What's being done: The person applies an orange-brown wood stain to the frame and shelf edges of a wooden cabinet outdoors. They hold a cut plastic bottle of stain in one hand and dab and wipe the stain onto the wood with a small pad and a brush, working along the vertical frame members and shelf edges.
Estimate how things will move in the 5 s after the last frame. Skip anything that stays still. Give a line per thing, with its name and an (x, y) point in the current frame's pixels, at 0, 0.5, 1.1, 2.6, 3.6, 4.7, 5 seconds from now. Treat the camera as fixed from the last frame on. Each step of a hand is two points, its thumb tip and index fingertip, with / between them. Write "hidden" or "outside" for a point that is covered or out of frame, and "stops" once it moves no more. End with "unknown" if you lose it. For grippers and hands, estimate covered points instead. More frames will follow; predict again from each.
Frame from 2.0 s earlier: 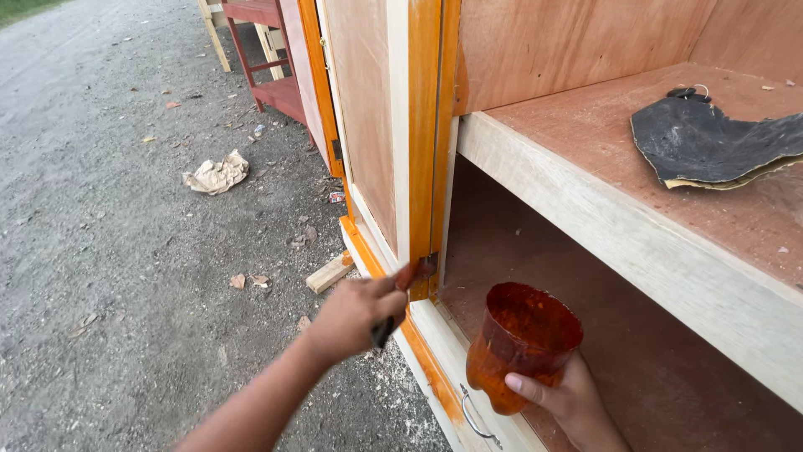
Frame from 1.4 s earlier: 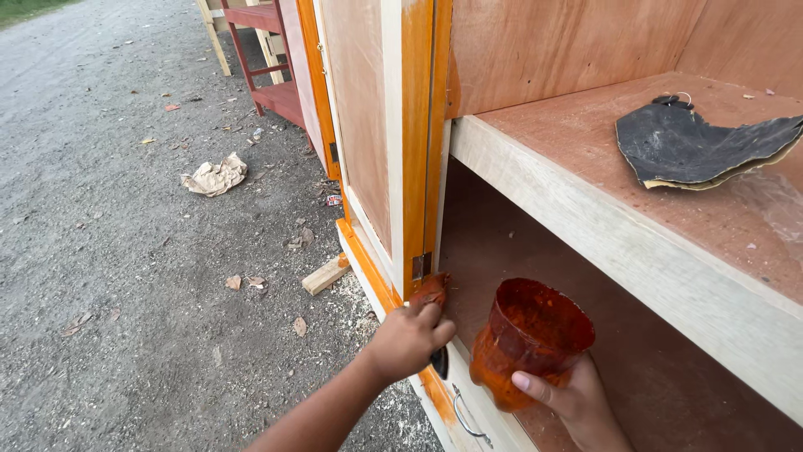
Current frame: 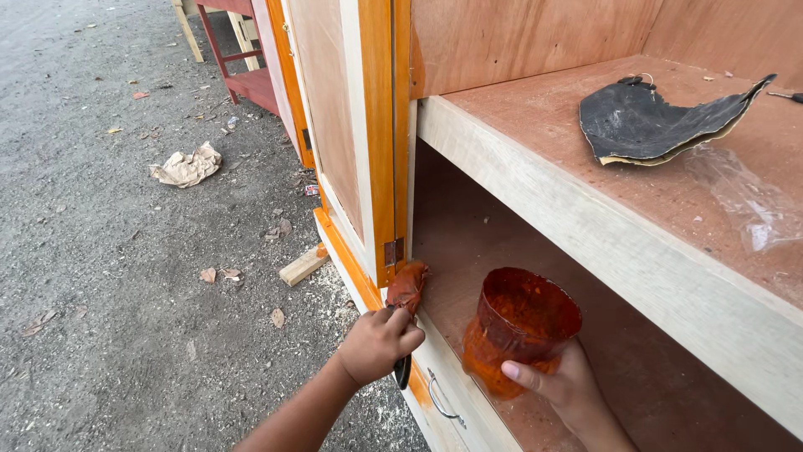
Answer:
cut plastic bottle stain cup: (518, 333) (514, 325) (542, 308) outside outside outside outside
cloth-wrapped brush with black handle: (404, 314) (390, 302) (417, 368) (420, 316) (484, 410) (495, 411) (434, 343)
left hand: (405, 335)/(409, 332) (400, 306)/(392, 315) (424, 374)/(408, 383) (427, 328)/(420, 324) (486, 421)/(488, 415) (446, 432)/(483, 392) (403, 371)/(432, 333)
right hand: (508, 363)/(514, 315) (503, 355)/(513, 308) (536, 335)/(541, 288) outside outside outside outside

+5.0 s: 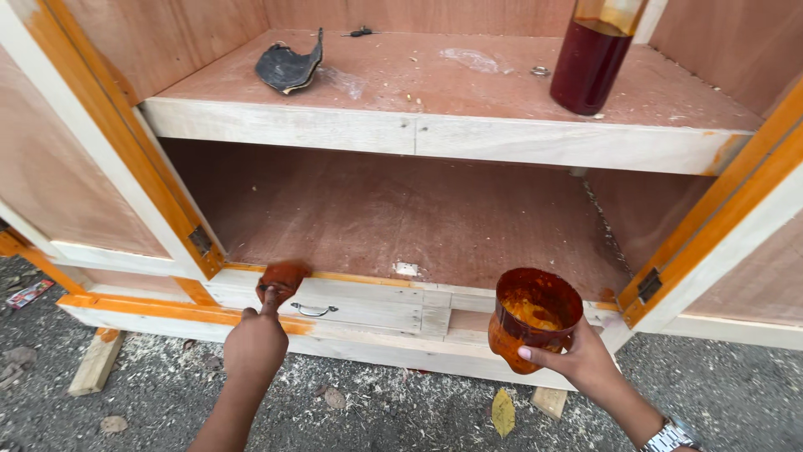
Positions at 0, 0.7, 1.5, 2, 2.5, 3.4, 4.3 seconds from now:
cut plastic bottle stain cup: (534, 319) (528, 319) (625, 366) (703, 381) (691, 381) (639, 345) (593, 321)
cloth-wrapped brush with black handle: (276, 291) (361, 304) (527, 323) (538, 312) (582, 310) hidden (455, 313)
left hand: (269, 325)/(270, 288) (362, 324)/(360, 331) (527, 350)/(522, 329) (520, 308)/(522, 302) (551, 309)/(556, 310) (392, 362)/(387, 353) (430, 335)/(446, 301)
right hand: (523, 353)/(543, 307) (515, 350)/(540, 306) (609, 397)/(637, 356) (681, 406)/(718, 370) (668, 407)/(706, 373) (619, 373)/(652, 337) (574, 349)/(606, 310)

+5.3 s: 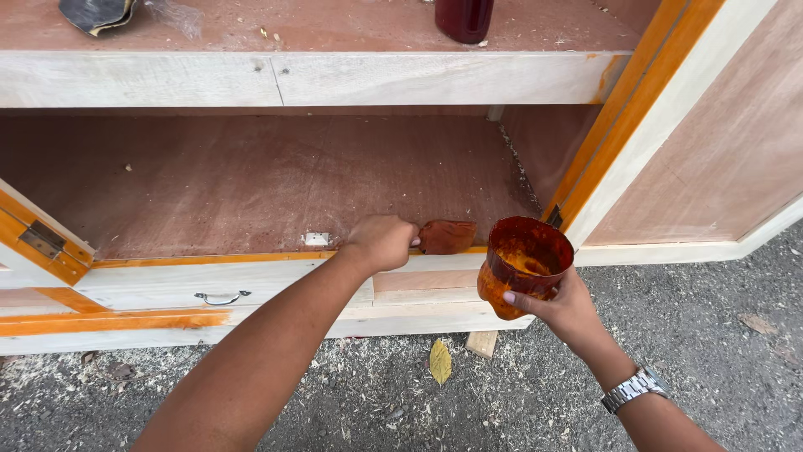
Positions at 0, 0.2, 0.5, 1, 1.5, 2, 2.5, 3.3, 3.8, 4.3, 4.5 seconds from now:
cut plastic bottle stain cup: (523, 266) (528, 264) (521, 263) (499, 258) (491, 262) (493, 253) (497, 257) (452, 250) (428, 240) (408, 253) (397, 255)
cloth-wrapped brush with black handle: (423, 239) (413, 242) (374, 245) (324, 240) (400, 237) (361, 243) (456, 242) (289, 246) (298, 255) (101, 271) (72, 269)
left hand: (409, 242)/(408, 246) (395, 250)/(397, 249) (352, 255)/(357, 244) (299, 243)/(312, 238) (373, 248)/(380, 245) (335, 248)/(351, 232) (433, 252)/(437, 246) (250, 254)/(274, 241) (276, 275)/(283, 258) (85, 295)/(81, 291) (69, 289)/(56, 287)
right hand: (507, 299)/(536, 255) (509, 297)/(539, 255) (503, 293)/(531, 248) (482, 290)/(509, 246) (477, 293)/(502, 248) (477, 286)/(506, 241) (481, 289)/(511, 241) (440, 282)/(465, 239) (417, 273)/(438, 229) (400, 287)/(416, 247) (389, 289)/(404, 248)

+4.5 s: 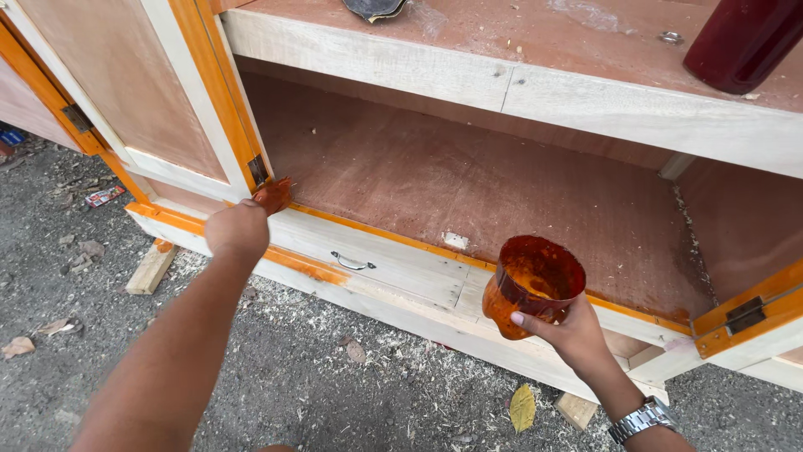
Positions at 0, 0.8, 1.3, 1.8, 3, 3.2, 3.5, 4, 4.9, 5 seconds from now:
cut plastic bottle stain cup: (532, 286) (535, 286) (553, 281) (569, 284) (435, 310) (423, 319) (408, 309) (390, 298) (332, 237) (331, 229)
cloth-wrapped brush with black handle: (260, 203) (291, 215) (398, 248) (457, 268) (405, 319) (407, 312) (374, 300) (357, 300) (247, 215) (256, 207)
left hand: (253, 218)/(245, 214) (288, 234)/(282, 232) (392, 275)/(378, 259) (450, 303)/(436, 277) (381, 330)/(396, 308) (410, 337)/(413, 312) (387, 318)/(382, 297) (363, 315)/(356, 296) (222, 209)/(222, 210) (227, 200)/(225, 202)
right hand: (516, 317)/(540, 282) (519, 317)/(543, 278) (537, 312)/(564, 273) (551, 310)/(582, 273) (426, 354)/(441, 274) (403, 364)/(412, 284) (395, 356)/(410, 273) (375, 344)/(385, 268) (328, 265)/(332, 204) (324, 259)/(328, 195)

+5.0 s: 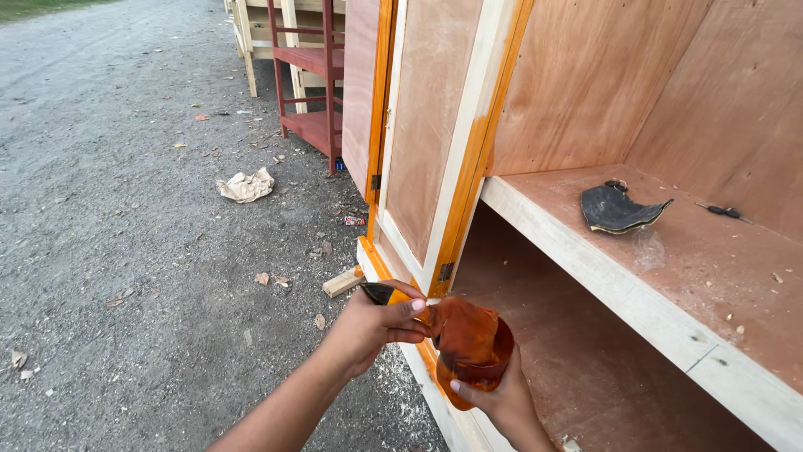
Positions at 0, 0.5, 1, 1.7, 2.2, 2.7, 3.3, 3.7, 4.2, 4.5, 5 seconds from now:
cut plastic bottle stain cup: (476, 362) (448, 268) (473, 228) (537, 295) (584, 159) outside outside outside outside outside outside
cloth-wrapped brush with black handle: (433, 318) (427, 215) (436, 66) (479, 115) outside outside outside outside outside outside outside
left hand: (419, 302)/(417, 301) (430, 221)/(427, 213) (448, 73)/(442, 64) (482, 120)/(484, 114) outside outside outside outside outside outside outside
right hand: (454, 382)/(492, 333) (423, 287)/(469, 247) (435, 248)/(489, 210) (518, 305)/(561, 276) (561, 172)/(604, 139) outside outside outside outside outside outside

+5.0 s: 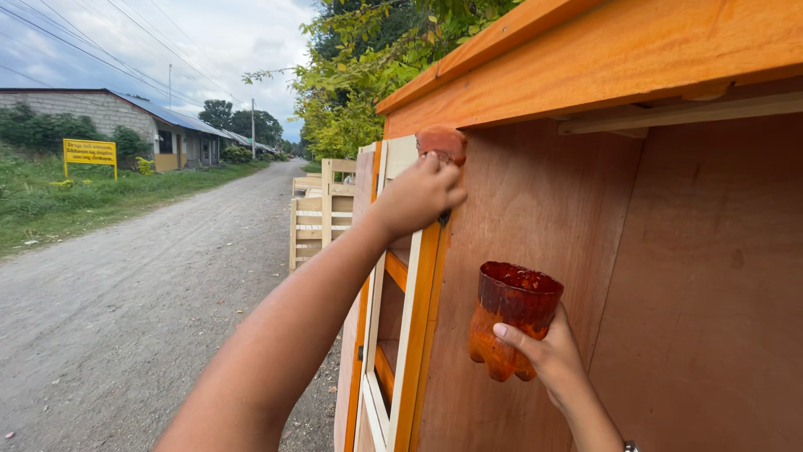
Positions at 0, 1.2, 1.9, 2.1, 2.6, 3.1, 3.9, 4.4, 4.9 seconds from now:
cut plastic bottle stain cup: (513, 319) outside outside outside outside outside outside outside outside
cloth-wrapped brush with black handle: (442, 167) outside (441, 348) (430, 402) outside outside outside outside outside
left hand: (448, 194)/(454, 190) outside (446, 399)/(447, 390) (447, 446)/(445, 435) outside outside outside outside outside
right hand: (498, 326)/(520, 291) outside outside outside outside outside outside outside outside

